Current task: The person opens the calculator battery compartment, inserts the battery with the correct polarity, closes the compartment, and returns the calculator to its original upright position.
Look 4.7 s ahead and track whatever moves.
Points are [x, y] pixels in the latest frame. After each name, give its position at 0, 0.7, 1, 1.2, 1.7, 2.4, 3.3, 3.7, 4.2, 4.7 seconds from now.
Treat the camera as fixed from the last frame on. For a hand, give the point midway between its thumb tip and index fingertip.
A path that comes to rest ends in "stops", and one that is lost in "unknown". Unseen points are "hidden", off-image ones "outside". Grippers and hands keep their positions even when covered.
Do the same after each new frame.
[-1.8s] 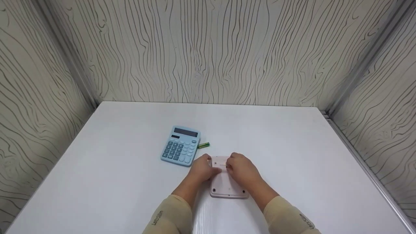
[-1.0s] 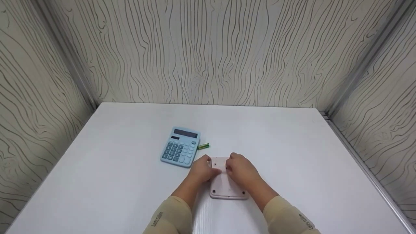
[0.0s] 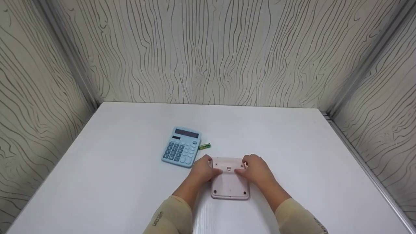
pink calculator: [230, 178] [230, 178] [230, 178] [229, 176] [228, 168] [229, 166] [234, 162] [233, 156] [231, 155] [227, 152]
left hand: [222, 171] [222, 171] [221, 169] [220, 167] [221, 162] [226, 158] [231, 150] [233, 155] [236, 158] [230, 158]
right hand: [244, 173] [245, 174] [245, 174] [245, 172] [245, 164] [237, 158] [237, 153] [239, 150] stops

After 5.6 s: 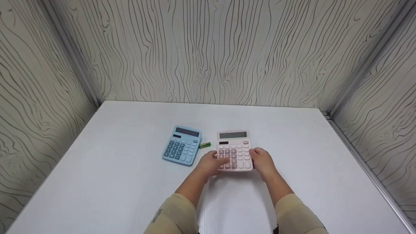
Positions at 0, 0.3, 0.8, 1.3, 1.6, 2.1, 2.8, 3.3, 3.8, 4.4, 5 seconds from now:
left hand: [228, 160] [230, 166] [232, 168] [232, 166] [232, 165] [232, 164] [202, 149] [183, 146] [172, 147] [170, 150] [170, 154]
right hand: [253, 157] [257, 163] [260, 165] [260, 164] [258, 164] [258, 163] [244, 149] [226, 149] [209, 158] [199, 162] [199, 164]

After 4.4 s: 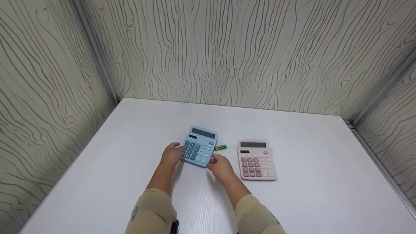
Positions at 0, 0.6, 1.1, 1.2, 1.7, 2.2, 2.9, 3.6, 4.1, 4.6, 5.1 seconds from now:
blue calculator: [198, 146] [197, 148] [197, 149] [197, 149] [196, 150] [199, 144] [215, 141] [228, 142] [230, 144] [230, 152] [233, 155]
left hand: [186, 150] [185, 154] [182, 158] [183, 158] [181, 159] [187, 155] [203, 151] [217, 154] [217, 147] [219, 147] [220, 150]
right hand: [214, 164] [213, 166] [217, 166] [217, 166] [216, 165] [221, 161] [237, 152] [249, 149] [251, 147] [250, 153] [253, 154]

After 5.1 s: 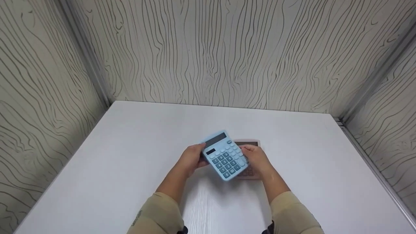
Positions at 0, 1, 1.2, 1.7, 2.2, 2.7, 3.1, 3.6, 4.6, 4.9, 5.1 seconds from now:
blue calculator: [224, 155] [225, 152] [225, 152] [228, 152] [229, 150] [228, 150] [225, 151] [221, 152] [218, 160] [214, 168] [212, 173]
blue battery cover: hidden hidden hidden hidden hidden hidden hidden hidden [216, 150] [214, 156] [211, 161]
left hand: [212, 150] [217, 148] [218, 147] [222, 146] [225, 149] [226, 149] [223, 149] [217, 149] [208, 158] [205, 165] [202, 169]
right hand: [245, 153] [228, 156] [227, 158] [231, 155] [233, 150] [232, 149] [231, 151] [231, 149] [235, 159] [232, 167] [230, 172]

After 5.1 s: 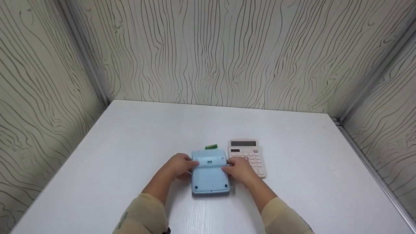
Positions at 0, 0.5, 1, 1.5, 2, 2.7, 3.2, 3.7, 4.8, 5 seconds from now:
blue calculator: [210, 172] [206, 177] stops
blue battery cover: [209, 160] [205, 165] [205, 166] [205, 166] [205, 166] [202, 166] [202, 166] [202, 165] [206, 161] [212, 160]
left hand: [201, 168] [196, 173] stops
right hand: [228, 171] [224, 177] [224, 178] [224, 179] [223, 171] [209, 173] [209, 172] [210, 172] [216, 167] [221, 167]

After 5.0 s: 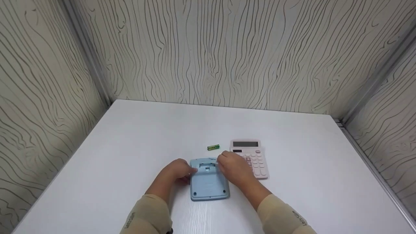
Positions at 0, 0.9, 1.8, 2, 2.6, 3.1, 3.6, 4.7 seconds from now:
blue battery cover: [214, 160] [233, 181] [231, 184] [232, 184] [232, 184] hidden hidden hidden
right hand: [223, 167] [241, 188] [238, 191] [236, 185] [224, 159] [219, 152] stops

